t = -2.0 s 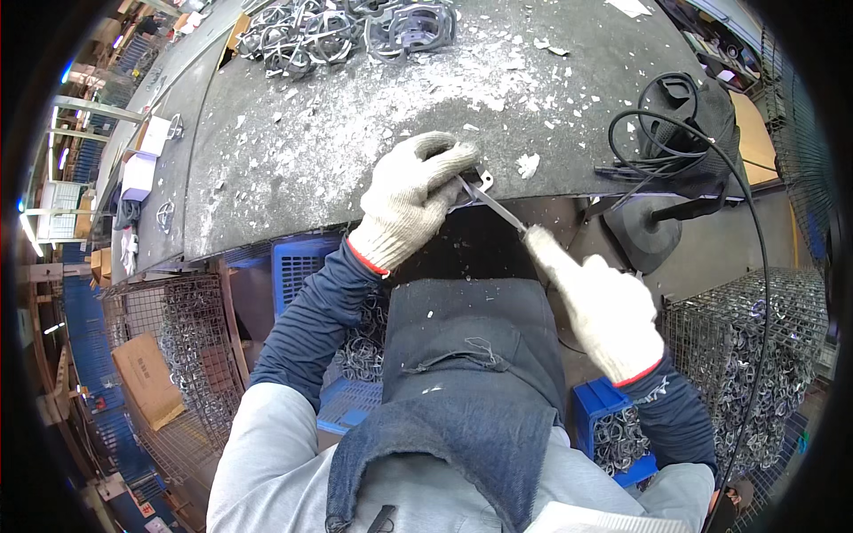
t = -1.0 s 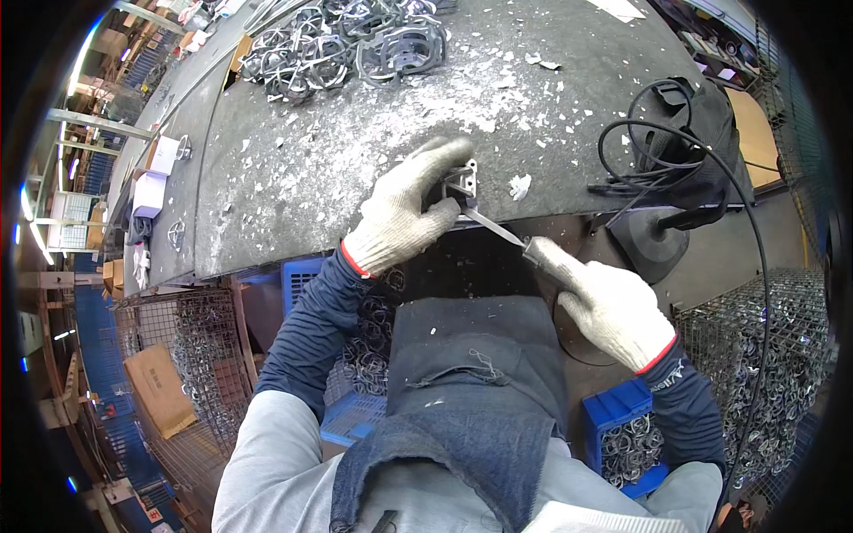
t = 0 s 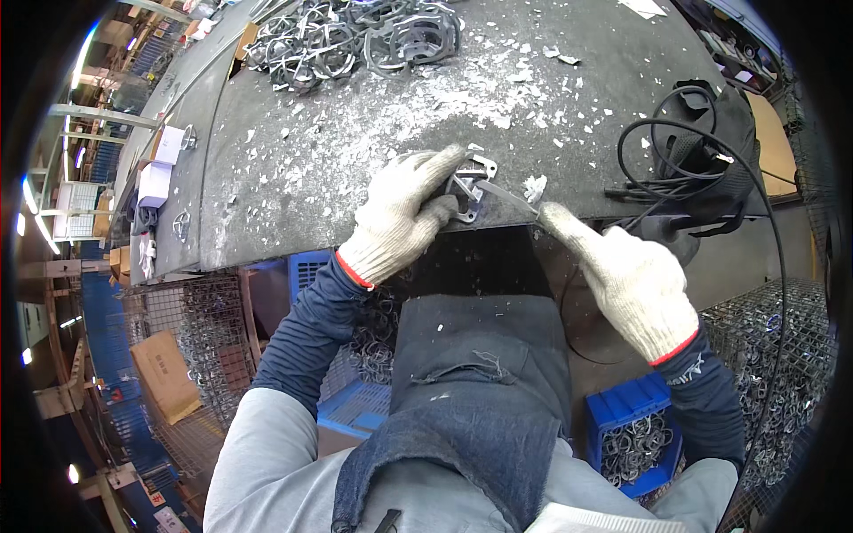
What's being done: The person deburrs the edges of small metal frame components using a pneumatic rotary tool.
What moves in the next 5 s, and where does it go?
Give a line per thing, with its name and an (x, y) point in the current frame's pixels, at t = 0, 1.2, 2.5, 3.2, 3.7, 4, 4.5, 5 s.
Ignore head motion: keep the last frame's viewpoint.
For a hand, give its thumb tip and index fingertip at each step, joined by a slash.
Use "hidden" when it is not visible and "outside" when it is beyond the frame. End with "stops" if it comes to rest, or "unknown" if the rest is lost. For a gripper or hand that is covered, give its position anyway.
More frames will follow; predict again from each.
pneumatic filing tool: (552, 224) (549, 240) (552, 278) (556, 233) (560, 242) (573, 297) (535, 283) (539, 300)
left hand: (445, 206)/(456, 153) (454, 206)/(469, 151) (457, 203)/(476, 153) (459, 206)/(478, 152) (457, 205)/(477, 156) (446, 198)/(470, 154) (456, 223)/(463, 163) (462, 223)/(463, 164)
right hand: (601, 259)/(559, 209) (553, 278)/(545, 216) (557, 319)/(552, 257) (622, 259)/(550, 200) (591, 293)/(557, 222) (581, 337)/(576, 262) (538, 318)/(536, 260) (540, 333)/(537, 270)

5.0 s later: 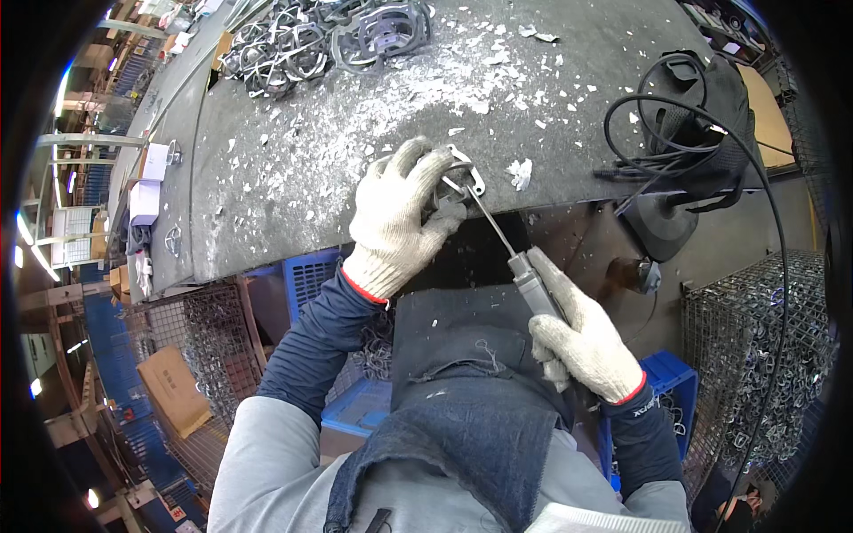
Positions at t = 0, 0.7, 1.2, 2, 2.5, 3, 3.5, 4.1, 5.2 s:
pneumatic filing tool: (536, 290) (557, 216) (551, 281) (541, 251) (561, 242) (575, 215) (573, 218) (544, 300) (576, 253)
left hand: (451, 216)/(447, 154) (451, 220)/(465, 161) (456, 221)/(458, 156) (454, 220)/(466, 158) (456, 217)/(467, 160) (454, 218)/(468, 161) (454, 224)/(469, 160) (455, 222)/(449, 147) (455, 210)/(452, 140)
right hand: (537, 324)/(532, 259) (599, 232)/(550, 194) (562, 322)/(551, 252) (550, 290)/(531, 231) (577, 281)/(560, 216) (610, 251)/(564, 189) (601, 249)/(564, 193) (548, 332)/(537, 272) (585, 289)/(569, 217)

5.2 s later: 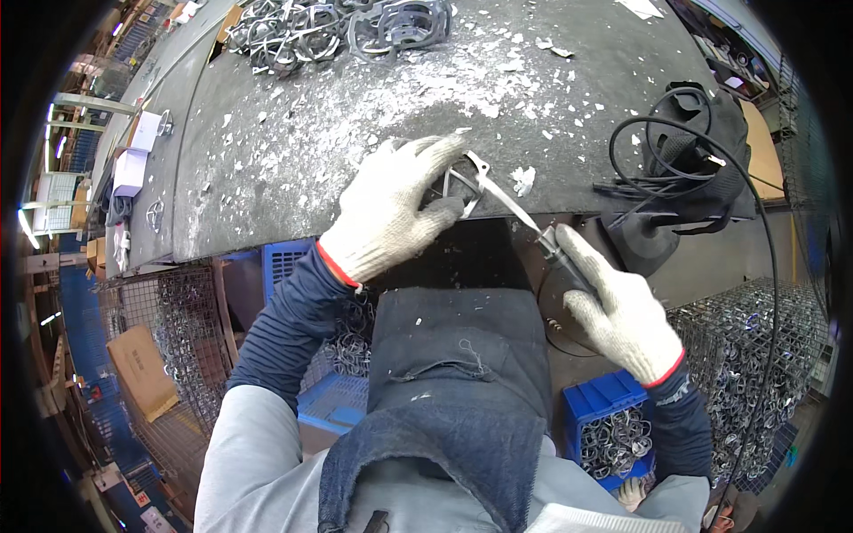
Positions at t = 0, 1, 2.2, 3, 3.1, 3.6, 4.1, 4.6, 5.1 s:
pneumatic filing tool: (566, 263) (564, 237) (571, 239) (568, 194) (589, 184) (575, 209) (572, 175) (570, 181) (583, 222)
left hand: (450, 210)/(456, 140) (432, 224)/(455, 154) (441, 222)/(469, 156) (441, 221)/(464, 158) (443, 220)/(466, 156) (445, 220)/(470, 157) (442, 222)/(467, 160) (443, 220)/(468, 155) (446, 225)/(471, 164)
right hand: (572, 298)/(563, 228) (586, 277)/(561, 211) (591, 282)/(569, 211) (602, 222)/(550, 158) (619, 219)/(566, 153) (600, 239)/(549, 172) (610, 191)/(563, 160) (627, 196)/(560, 170) (612, 259)/(562, 190)

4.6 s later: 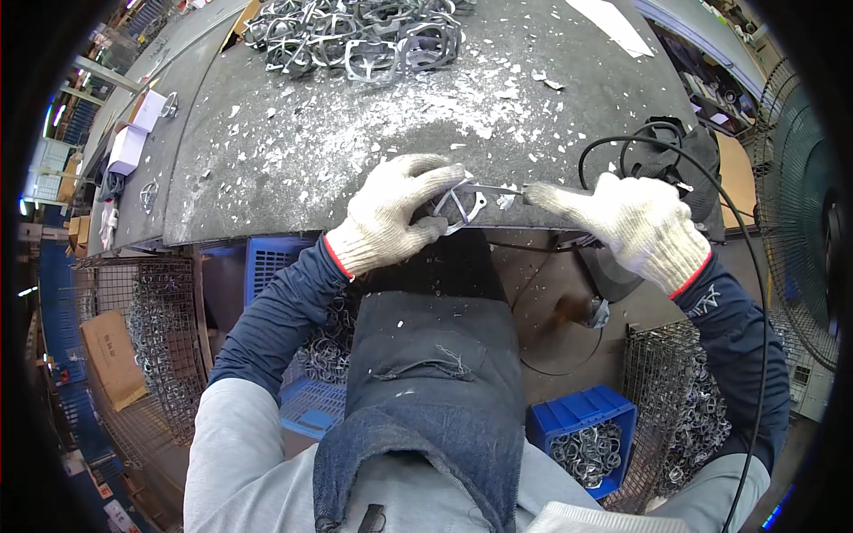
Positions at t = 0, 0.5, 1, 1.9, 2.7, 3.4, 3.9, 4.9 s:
pneumatic filing tool: (549, 199) (558, 233) (565, 219) (526, 321) (519, 308) (456, 312) (475, 286) (438, 304)
small metal frame: (458, 204) (455, 199) (456, 204) (457, 201) (456, 192) (417, 201) (403, 220) (379, 219)
left hand: (431, 227)/(461, 170) (434, 232)/(463, 177) (434, 233)/(466, 182) (432, 222)/(465, 158) (460, 213)/(477, 167) (389, 173)/(408, 170) (383, 208)/(398, 197) (365, 205)/(365, 160)
right hand: (600, 215)/(541, 189) (583, 265)/(541, 205) (591, 248)/(555, 196) (520, 352)/(532, 295) (508, 338)/(527, 276) (458, 337)/(459, 274) (471, 319)/(483, 251) (437, 342)/(444, 262)

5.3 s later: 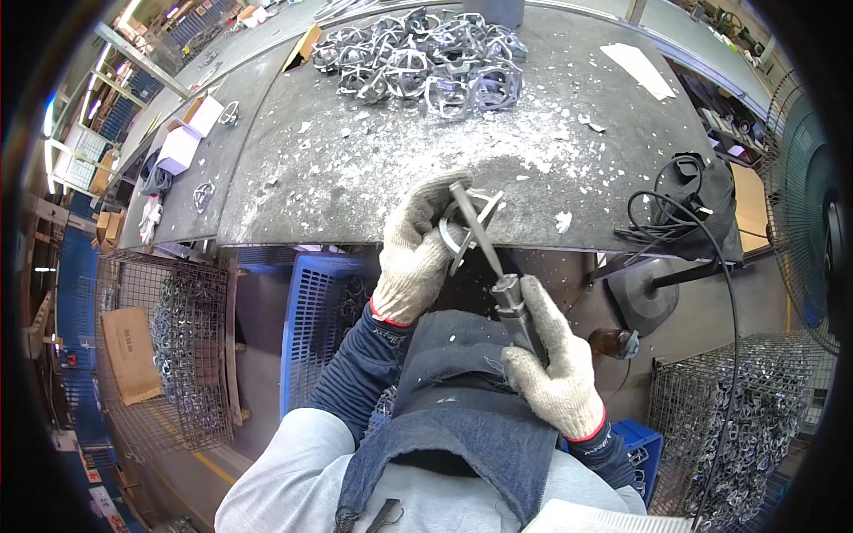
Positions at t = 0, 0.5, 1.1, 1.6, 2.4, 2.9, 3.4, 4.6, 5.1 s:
pneumatic filing tool: (517, 320) (520, 303) (520, 304) (530, 289) (537, 286) (528, 306) (528, 292) (542, 306) (543, 326)
small metal frame: (469, 228) (452, 237) (453, 238) (439, 219) (458, 225) (449, 206) (455, 220) (475, 280) (472, 274)
left hand: (462, 224)/(460, 178) (437, 238)/(432, 189) (429, 229)/(444, 195) (469, 243)/(470, 230) (450, 221)/(474, 212) (456, 219)/(457, 203) (458, 227)/(471, 214) (461, 240)/(496, 259) (452, 235)/(492, 254)
right hand: (505, 357)/(519, 283) (516, 337)/(523, 276) (517, 336)/(525, 271) (522, 327)/(530, 256) (528, 319)/(542, 254) (517, 333)/(534, 270) (521, 314)/(536, 260) (565, 333)/(535, 299) (562, 349)/(538, 309)

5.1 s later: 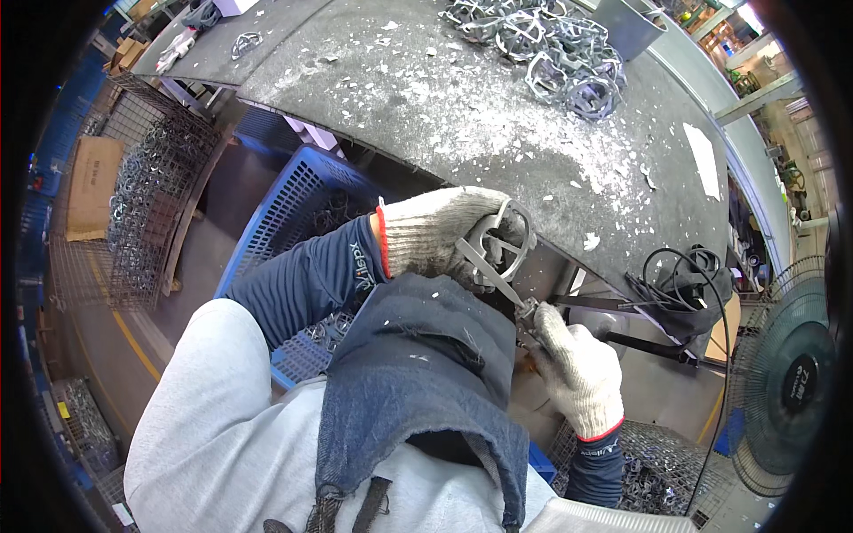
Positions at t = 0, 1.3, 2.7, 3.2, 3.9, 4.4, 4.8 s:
pneumatic filing tool: (534, 324) (530, 315) (488, 312) (540, 320) (537, 317) (547, 316) (547, 302)
small metal frame: (497, 245) (478, 237) hidden hidden hidden hidden hidden
small metal frame: (550, 77) (550, 77) (548, 77) (536, 180) (541, 206) stops
left hand: (499, 199)/(524, 237) (486, 205)/(496, 226) (519, 98)/(541, 78) (529, 140)/(535, 155) (520, 219)/(556, 179) (523, 222)/(553, 183) (524, 225)/(550, 183)
right hand: (540, 353)/(540, 307) (524, 345)/(539, 287) (471, 338)/(501, 283) (524, 341)/(558, 297) (521, 341)/(554, 295) (532, 344)/(562, 297) (535, 336)/(563, 284)

